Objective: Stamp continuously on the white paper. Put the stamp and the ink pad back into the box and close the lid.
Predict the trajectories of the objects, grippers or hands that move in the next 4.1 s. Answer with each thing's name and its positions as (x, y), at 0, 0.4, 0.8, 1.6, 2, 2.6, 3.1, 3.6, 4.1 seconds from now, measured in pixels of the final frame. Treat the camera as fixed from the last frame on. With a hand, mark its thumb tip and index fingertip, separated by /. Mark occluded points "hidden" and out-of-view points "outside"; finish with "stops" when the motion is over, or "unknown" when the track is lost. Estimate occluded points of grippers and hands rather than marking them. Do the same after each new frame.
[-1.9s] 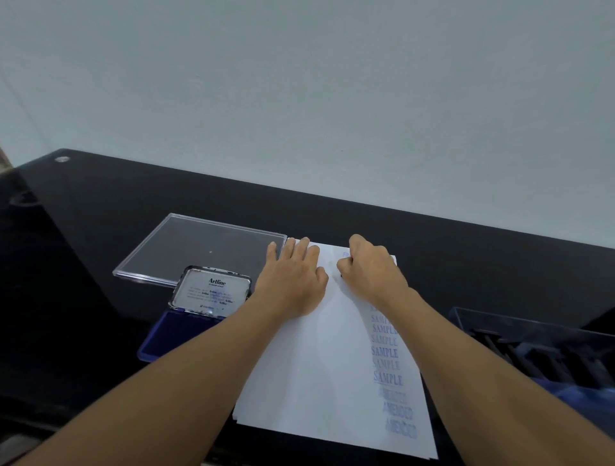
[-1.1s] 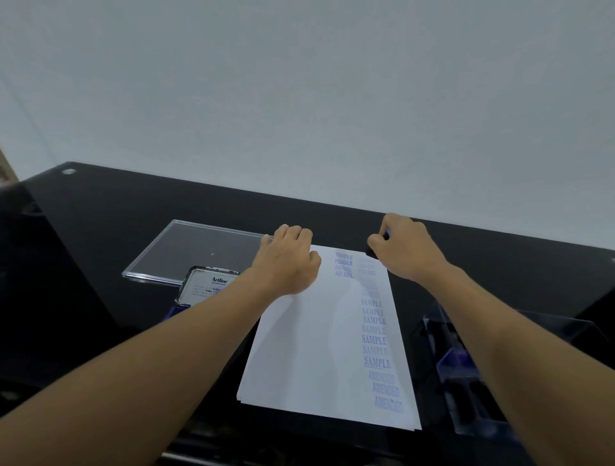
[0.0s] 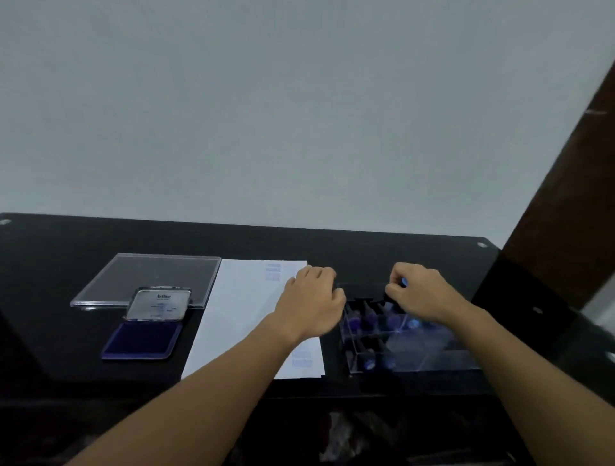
rubber stamp with blue handle: (402, 284) (393, 319) (387, 309) stops
Artline ink pad: (151, 322) (151, 322) (151, 322) (151, 322) (151, 322) (151, 322) (148, 322) (141, 334) (134, 344)
left hand: (338, 287)/(333, 283) (365, 330)/(359, 309) (363, 332)/(359, 308) (363, 332)/(359, 307) (346, 334)/(338, 305) (140, 333)/(145, 327) (100, 304)/(109, 315) (86, 299)/(106, 298) (93, 313)/(102, 310)
right hand: (391, 286)/(397, 292) (397, 326)/(407, 326) (394, 334)/(400, 328) (395, 327)/(399, 327) (394, 333)/(400, 338) (237, 315)/(233, 315) (178, 301)/(173, 305) (195, 302)/(186, 303) (183, 306)/(175, 306)

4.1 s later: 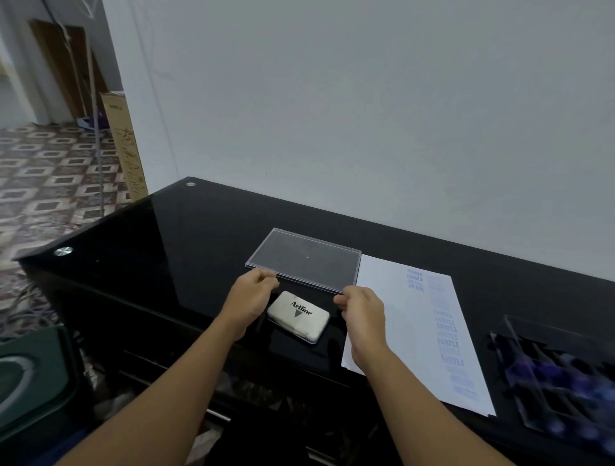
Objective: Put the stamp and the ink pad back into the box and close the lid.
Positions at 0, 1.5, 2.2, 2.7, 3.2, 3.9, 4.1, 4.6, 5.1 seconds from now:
Artline ink pad: (299, 316) outside outside outside outside hidden hidden hidden outside
clear plastic lid: (307, 258) (307, 258) (307, 258) (307, 258) (307, 258) (307, 258) (307, 261) (308, 259) (372, 258)
left hand: (273, 279)/(278, 278) outside outside outside (582, 370)/(583, 367) (277, 248)/(277, 258) (266, 239)/(261, 238) (271, 236)/(267, 244) (321, 236)/(323, 242)
right hand: (348, 295)/(340, 293) outside outside outside outside (384, 281)/(377, 284) (362, 265)/(360, 265) (358, 260)/(360, 259) (447, 268)/(442, 266)

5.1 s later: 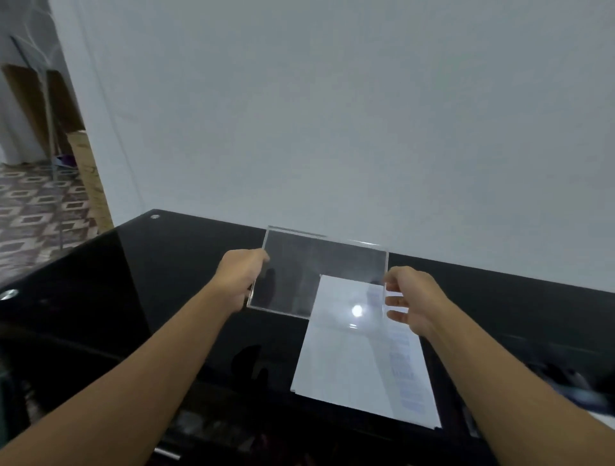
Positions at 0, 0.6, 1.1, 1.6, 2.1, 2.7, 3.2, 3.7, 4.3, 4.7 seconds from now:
clear plastic lid: (322, 278) (489, 311) (549, 369) (537, 376) (541, 379) (547, 378) (521, 338) (485, 290) (470, 267) (469, 267)
clear plastic compartment box: (557, 389) (557, 389) (557, 389) (557, 389) (557, 389) (527, 398) (507, 360) (477, 308) (465, 284) (466, 283)
left hand: (265, 260)/(268, 266) (414, 286)/(413, 295) (492, 363)/(498, 354) (484, 375)/(482, 347) (518, 385)/(495, 349) (557, 404)/(527, 369) (513, 352)/(499, 330) (472, 296)/(465, 292) (456, 273)/(450, 272) (457, 274)/(448, 273)
right hand: (386, 282)/(382, 281) (597, 339)/(585, 339) outside outside outside (595, 418)/(572, 399) (556, 367)/(539, 349) (507, 304)/(496, 296) (485, 280)/(480, 275) (484, 277)/(480, 270)

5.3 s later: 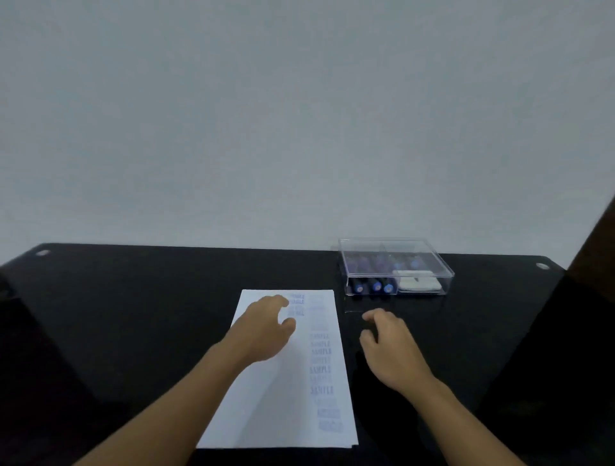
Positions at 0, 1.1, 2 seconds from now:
stack of stamped white paper: (284, 357) (284, 349) (295, 291)
left hand: (291, 315)/(288, 297) (207, 434)/(207, 389) (243, 333)/(239, 311)
right hand: (366, 329)/(362, 313) (325, 432)/(329, 396) (329, 335)/(335, 327)

